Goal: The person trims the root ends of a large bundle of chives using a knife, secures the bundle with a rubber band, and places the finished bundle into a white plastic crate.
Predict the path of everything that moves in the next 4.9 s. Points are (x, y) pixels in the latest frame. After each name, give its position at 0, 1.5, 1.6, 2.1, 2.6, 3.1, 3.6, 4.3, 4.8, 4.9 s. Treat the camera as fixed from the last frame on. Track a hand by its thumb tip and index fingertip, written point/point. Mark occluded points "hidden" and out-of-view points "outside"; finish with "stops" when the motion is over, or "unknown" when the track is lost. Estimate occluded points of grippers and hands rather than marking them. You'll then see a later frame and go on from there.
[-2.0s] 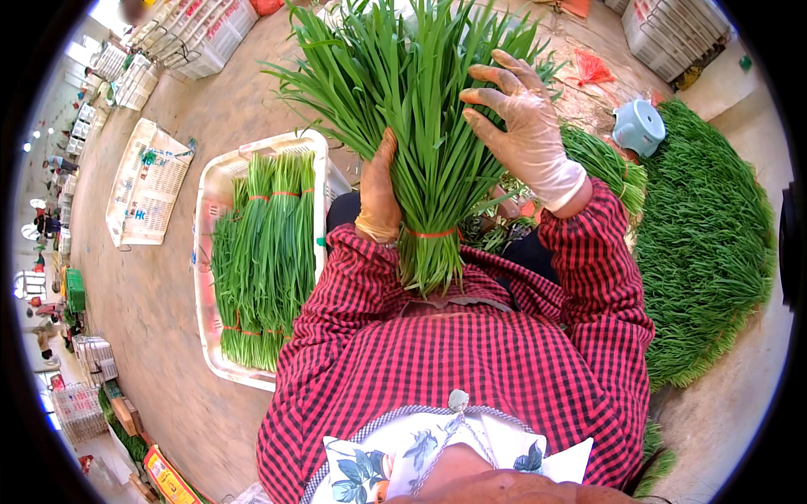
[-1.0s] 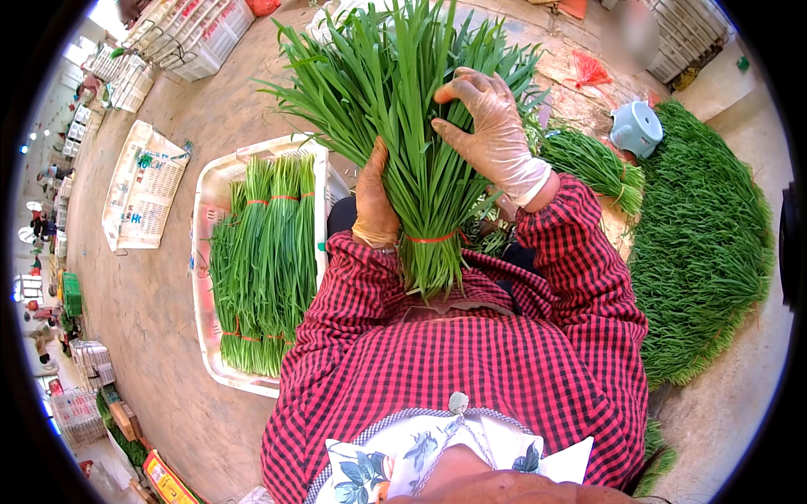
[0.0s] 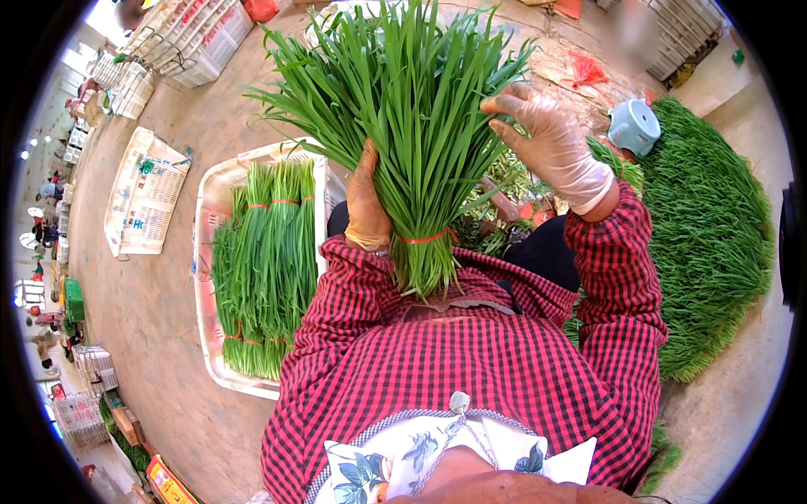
large bundle of chives with red rubber band: (416, 151) (404, 122) (428, 122) (484, 171) (461, 183) (456, 179) (399, 183) (227, 243) (167, 320) (182, 313)
left hand: (370, 143)/(392, 128) (357, 125)/(368, 103) (392, 128)/(412, 109) (476, 107)/(477, 97) (327, 12)/(341, 10) (483, 159)/(448, 104) (327, 138)/(374, 108) (152, 238)/(165, 201) (171, 291)/(148, 286) (182, 282)/(162, 277)
right hand: (496, 124)/(490, 111) (480, 206)/(479, 175) (455, 188)/(466, 152) (500, 158)/(498, 138) (469, 180)/(475, 154) (443, 180)/(463, 140) (410, 212)/(420, 146) (374, 255)/(353, 202) (394, 155)/(382, 138) (421, 164)/(412, 152)

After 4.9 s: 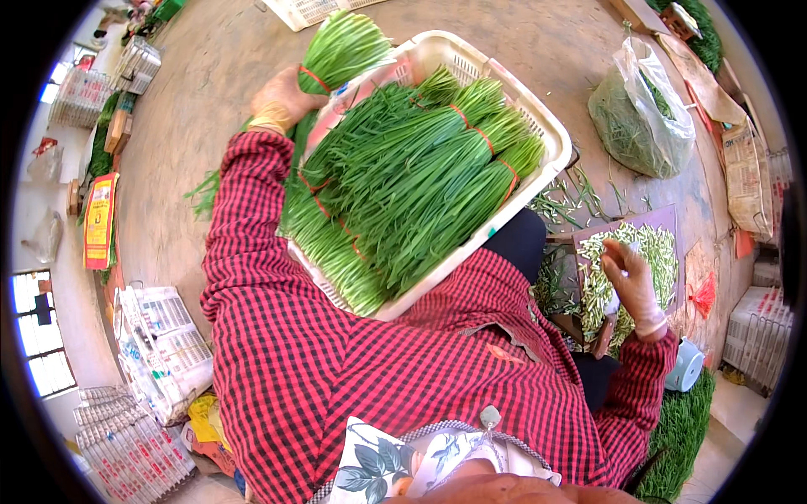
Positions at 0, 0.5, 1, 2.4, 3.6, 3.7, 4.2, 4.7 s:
large bundle of chives with red rubber band: (293, 120) (387, 116) (393, 133) stops
left hand: (325, 96)/(307, 70) (424, 102)/(417, 77) (441, 123)/(426, 103) (386, 161)/(379, 129) (395, 180)/(385, 134) (393, 182)/(383, 136) (402, 120)/(390, 102) (396, 149)/(384, 123)
right hand: (605, 260)/(606, 242) (586, 294)/(590, 278) (533, 209)/(544, 216) (425, 186)/(428, 183) (518, 112)/(511, 92) (444, 103)/(445, 82) (403, 118)/(419, 113) (404, 115)/(413, 93)

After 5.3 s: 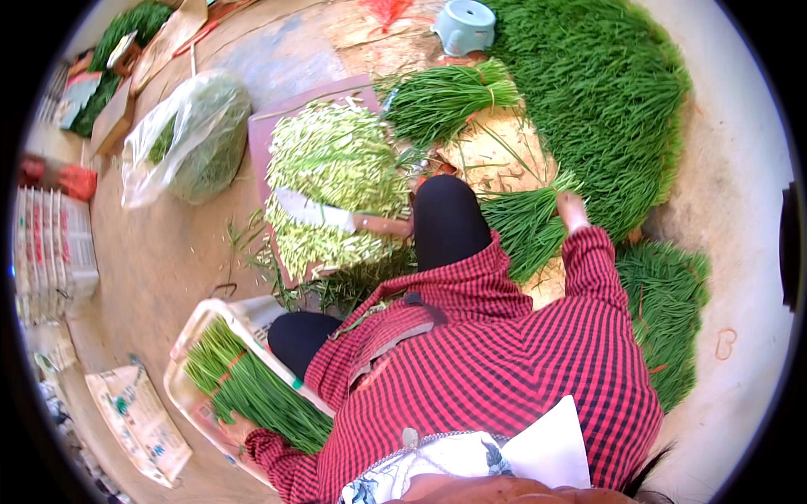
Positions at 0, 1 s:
left hand: (230, 409)/(219, 416) (274, 308)/(283, 307)
right hand: (557, 197)/(557, 197) (456, 104)/(474, 114)

